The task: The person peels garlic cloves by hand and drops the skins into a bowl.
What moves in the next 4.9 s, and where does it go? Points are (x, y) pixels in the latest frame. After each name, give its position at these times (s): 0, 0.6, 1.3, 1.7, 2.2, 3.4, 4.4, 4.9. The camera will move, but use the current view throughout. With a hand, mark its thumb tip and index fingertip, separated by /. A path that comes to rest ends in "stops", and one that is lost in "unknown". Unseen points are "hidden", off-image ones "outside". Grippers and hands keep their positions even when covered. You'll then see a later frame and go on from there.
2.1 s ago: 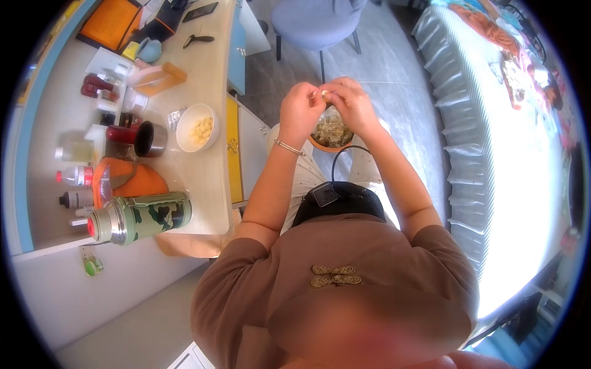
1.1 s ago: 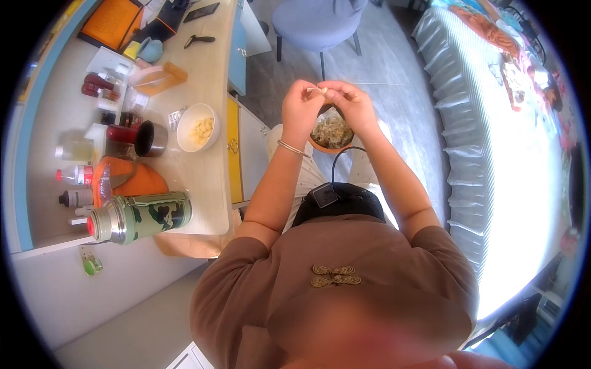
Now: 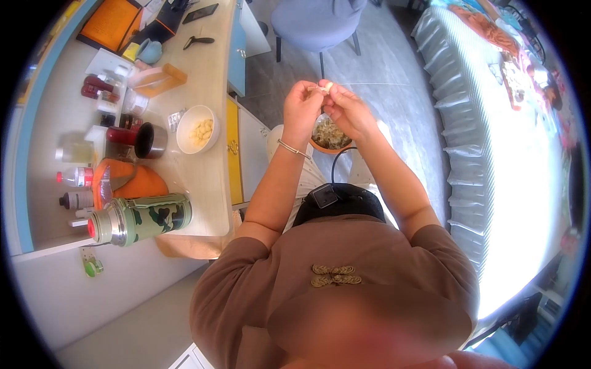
garlic clove: (328, 87) (325, 88) (325, 91) (322, 97) (325, 88) (344, 78) (358, 79) (356, 81)
left hand: (320, 87)/(320, 88) (314, 91)/(314, 90) (319, 90)/(320, 92) (319, 98)/(316, 99) (314, 91)/(315, 92) (311, 81)/(320, 86) (323, 108)/(319, 108) (321, 109)/(320, 109)
right hand: (334, 87)/(320, 84) (334, 85)/(318, 82) (326, 97)/(327, 92) (327, 101)/(328, 96) (330, 88)/(324, 85) (348, 78)/(342, 74) (361, 80)/(356, 76) (360, 82)/(354, 78)

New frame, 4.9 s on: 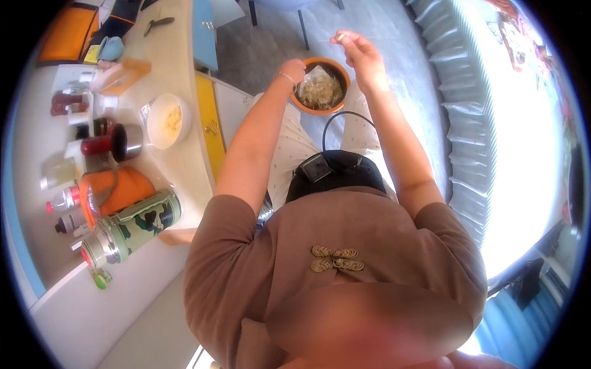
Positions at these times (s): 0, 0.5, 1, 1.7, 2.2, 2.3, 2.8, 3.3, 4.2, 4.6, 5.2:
garlic clove: (340, 38) (337, 38) (334, 39) (325, 42) (323, 44) stops
left hand: (304, 71)/(304, 70) (307, 77)/(303, 76) (307, 73)/(304, 70) (313, 46)/(307, 45) (318, 48)/(314, 45) (317, 48)/(313, 46) (313, 53)/(307, 51) (320, 53)/(313, 48) (311, 48)/(304, 44) (315, 50)/(309, 47) (310, 47)/(309, 46)
right hand: (345, 39)/(338, 34) (342, 39)/(335, 35) (339, 40)/(332, 37) (331, 44)/(321, 38) (327, 46)/(318, 40) (325, 47)/(318, 41) (321, 48)/(311, 44) (327, 47)/(315, 43) stops

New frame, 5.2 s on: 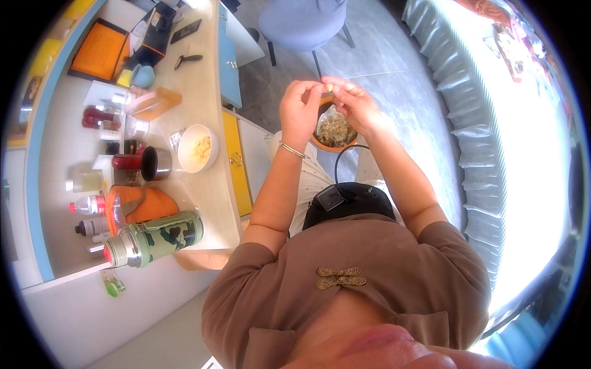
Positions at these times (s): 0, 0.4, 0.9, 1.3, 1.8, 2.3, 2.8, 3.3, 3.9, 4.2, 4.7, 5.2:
left hand: (320, 88)/(319, 86) (323, 93)/(320, 92) (320, 90)/(316, 89) (322, 94)/(319, 93) (319, 95)/(314, 93) (321, 98)/(316, 98) (315, 96)/(311, 97) (313, 94)/(312, 93) (322, 96)/(316, 98) (319, 96)/(313, 97) (320, 92)/(318, 92) (319, 95)/(317, 94)

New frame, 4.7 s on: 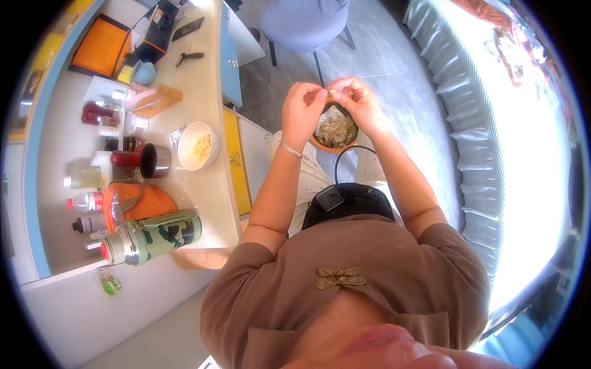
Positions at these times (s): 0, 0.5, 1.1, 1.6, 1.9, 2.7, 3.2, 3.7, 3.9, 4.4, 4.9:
left hand: (323, 92)/(320, 92) (322, 95)/(319, 94) (321, 95)/(318, 95) (320, 94)/(318, 96) (318, 93)/(316, 94) (316, 84)/(327, 94) (316, 86)/(324, 95) (315, 86)/(325, 96) (302, 84)/(321, 88) (306, 87)/(322, 88) (324, 100)/(322, 98)
right hand: (334, 94)/(333, 89) (333, 97)/(330, 91) (337, 89)/(332, 81) (342, 88)/(333, 79) (342, 87)/(332, 82) (335, 101)/(328, 92) (335, 104)/(328, 95) (332, 102)/(330, 95) (327, 110)/(324, 100) (328, 102)/(323, 98) (329, 102)/(324, 98)

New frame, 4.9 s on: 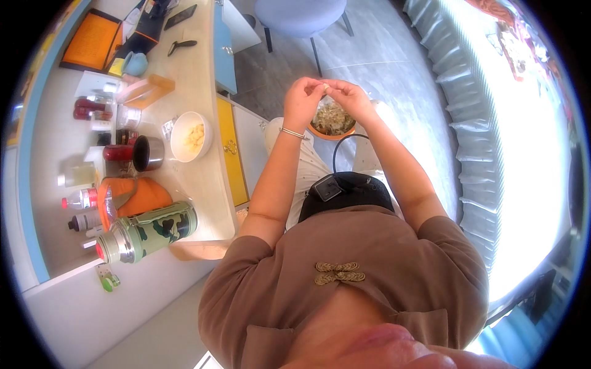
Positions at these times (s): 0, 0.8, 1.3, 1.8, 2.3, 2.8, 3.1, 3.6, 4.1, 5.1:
garlic clove: (326, 86) (322, 87) (324, 83) (331, 78) (340, 75) (340, 79) (336, 80) (329, 85) (326, 82) (330, 77)
left hand: (322, 86)/(320, 85) (320, 88)/(317, 89) (318, 85)/(317, 86) (310, 79)/(313, 85) (321, 84)/(317, 85) (322, 88)/(317, 88) (325, 82)/(322, 82) (323, 84)/(320, 84) (321, 84)/(318, 85) (324, 77)/(320, 78)
right hand: (327, 89)/(322, 85) (327, 90)/(323, 83) (325, 87)/(314, 81) (334, 79)/(322, 77) (342, 78)/(339, 73) (342, 80)/(338, 77) (338, 82)/(334, 78) (334, 86)/(331, 81) (330, 84)/(324, 80) (334, 81)/(330, 75)

